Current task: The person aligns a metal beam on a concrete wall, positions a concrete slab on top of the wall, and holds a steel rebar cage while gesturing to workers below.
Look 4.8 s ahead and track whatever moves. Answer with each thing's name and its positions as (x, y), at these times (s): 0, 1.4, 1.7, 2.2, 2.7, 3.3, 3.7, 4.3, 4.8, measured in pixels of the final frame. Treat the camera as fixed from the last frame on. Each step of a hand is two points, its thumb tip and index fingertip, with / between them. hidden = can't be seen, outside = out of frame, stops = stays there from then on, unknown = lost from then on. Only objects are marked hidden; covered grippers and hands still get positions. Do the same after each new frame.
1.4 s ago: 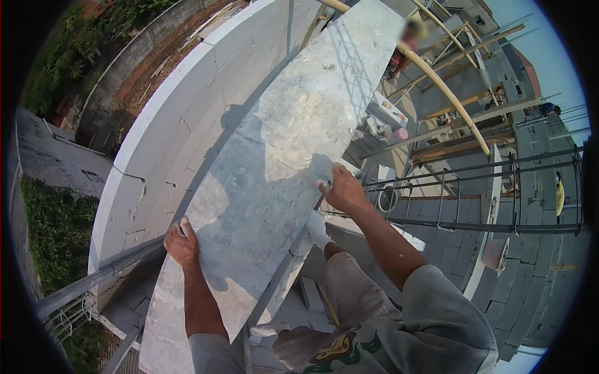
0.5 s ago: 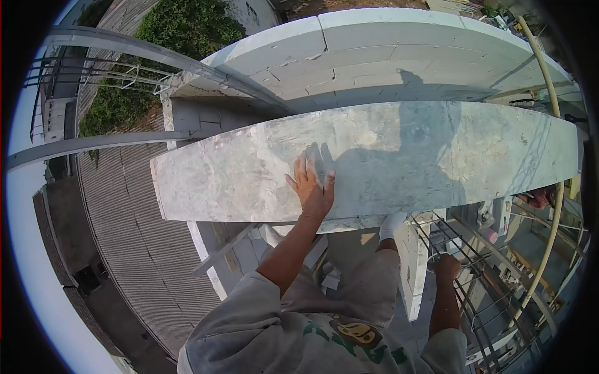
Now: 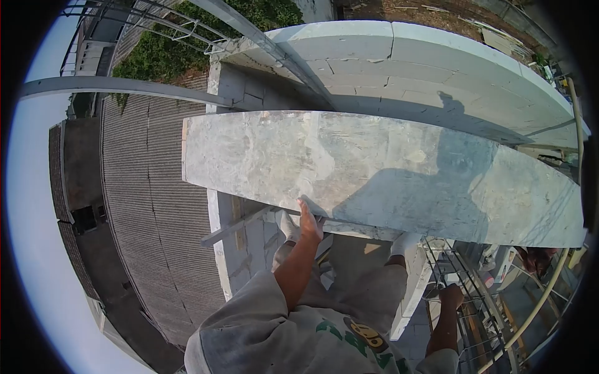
long grey-white plank slab: (384, 173) (424, 170) (419, 172) (381, 170) (371, 171) (442, 175) (533, 193) stops
left hand: (297, 201)/(304, 204) (295, 198)/(307, 203) (305, 199)/(319, 210) (296, 192)/(302, 211) (294, 192)/(300, 213) (301, 191)/(311, 205) (385, 182)/(348, 175) (439, 195)/(396, 173) (438, 196)/(395, 170)
right hand: (442, 290)/(448, 292) (443, 293)/(446, 294) (445, 298)/(447, 298) (453, 332)/(468, 315) (452, 343)/(458, 343) (456, 340)/(459, 338) (453, 343)/(453, 341) (453, 343)/(455, 342) (456, 347)/(457, 342)

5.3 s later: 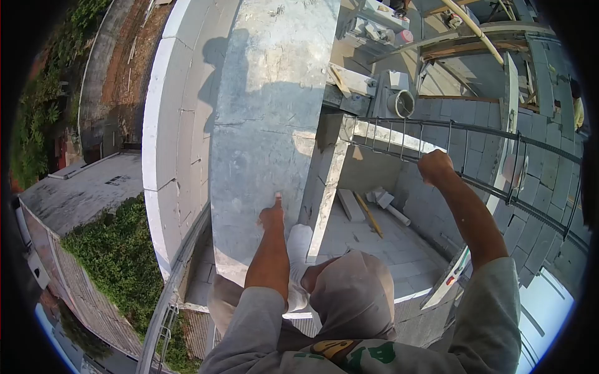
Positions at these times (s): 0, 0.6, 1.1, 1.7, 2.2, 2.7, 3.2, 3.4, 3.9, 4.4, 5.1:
left hand: (284, 195)/(263, 211) (197, 172)/(198, 171) (205, 251)/(201, 234) (187, 258)/(165, 222) (264, 349)/(229, 306) (234, 342)/(207, 302) (243, 321)/(222, 287) (244, 313)/(228, 280) (247, 289)/(243, 261) outside/(398, 365) unknown
right hand: (436, 181)/(432, 174) (403, 172)/(404, 172) (273, 345)/(276, 323) outside/(301, 356) outside/(350, 372) outside/(357, 373) outside/(373, 367) outside/(368, 367) outside outside outside

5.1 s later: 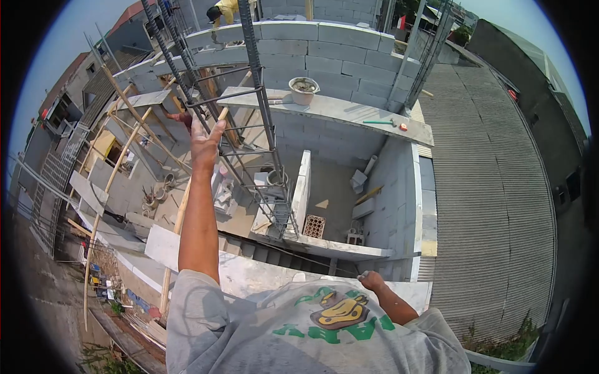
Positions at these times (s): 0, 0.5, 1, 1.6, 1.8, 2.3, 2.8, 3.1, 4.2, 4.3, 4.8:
left hand: (216, 122)/(202, 111) (223, 112)/(227, 108) (226, 113)/(228, 110) (225, 113)/(228, 110) (227, 113)/(230, 111) (227, 111)/(228, 111) (229, 112)/(228, 112) (227, 112)/(227, 112) (223, 113)/(227, 110) (223, 114)/(228, 110) (225, 114)/(232, 111)
right hand: (357, 277)/(361, 278) (351, 285)/(356, 287) (346, 282)/(350, 283) (342, 282)/(346, 284) (344, 281)/(346, 284) (345, 279)/(349, 280) (344, 278)/(348, 281) (344, 279)/(349, 281) (339, 282)/(344, 285) stops

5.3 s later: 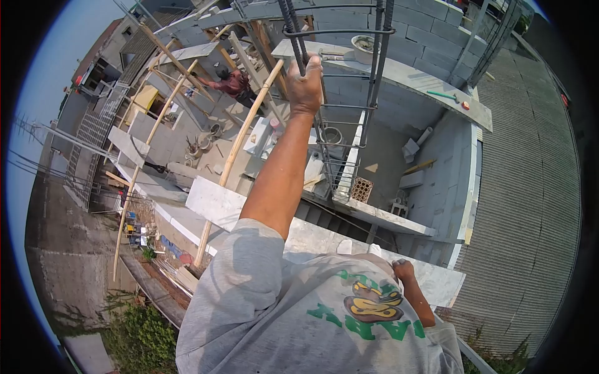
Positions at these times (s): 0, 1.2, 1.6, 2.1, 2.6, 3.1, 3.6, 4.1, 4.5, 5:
left hand: (314, 58)/(314, 58) (301, 59)/(306, 56) (320, 89)/(287, 81) (373, 73)/(347, 51) (353, 52)/(323, 48) (340, 50)/(313, 54) (334, 55)/(301, 69) (351, 51)/(319, 60) (350, 67)/(329, 61) (367, 74)/(345, 66)
right hand: (393, 261)/(396, 264) (402, 262)/(405, 265) (408, 267)/(412, 267) (415, 262)/(415, 264) (404, 298)/(400, 303) (414, 291)/(411, 295) (420, 287)/(418, 291) (431, 272)/(430, 275) (430, 268)/(429, 269) (438, 280)/(437, 283)

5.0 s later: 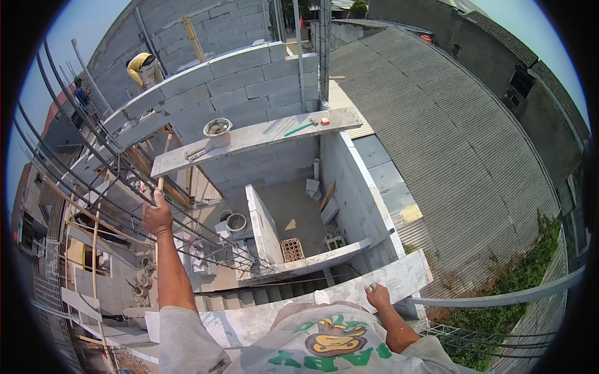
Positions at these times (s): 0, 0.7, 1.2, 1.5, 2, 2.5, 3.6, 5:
left hand: (158, 190)/(149, 190) (158, 192)/(152, 190) (158, 194)/(155, 195) (158, 195)/(154, 195) (149, 190)/(144, 202) stops
right hand: (366, 287)/(370, 289) (361, 283)/(364, 286) (362, 279)/(364, 283) (356, 277)/(358, 281) (357, 294)/(362, 296) stops

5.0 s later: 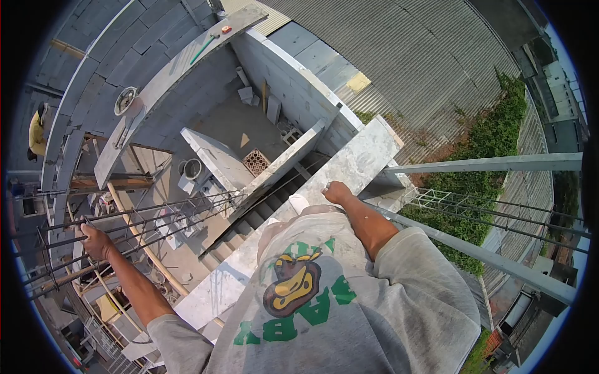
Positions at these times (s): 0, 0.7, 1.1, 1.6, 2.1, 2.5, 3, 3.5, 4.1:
left hand: (80, 221)/(92, 237) (85, 223)/(82, 224) stops

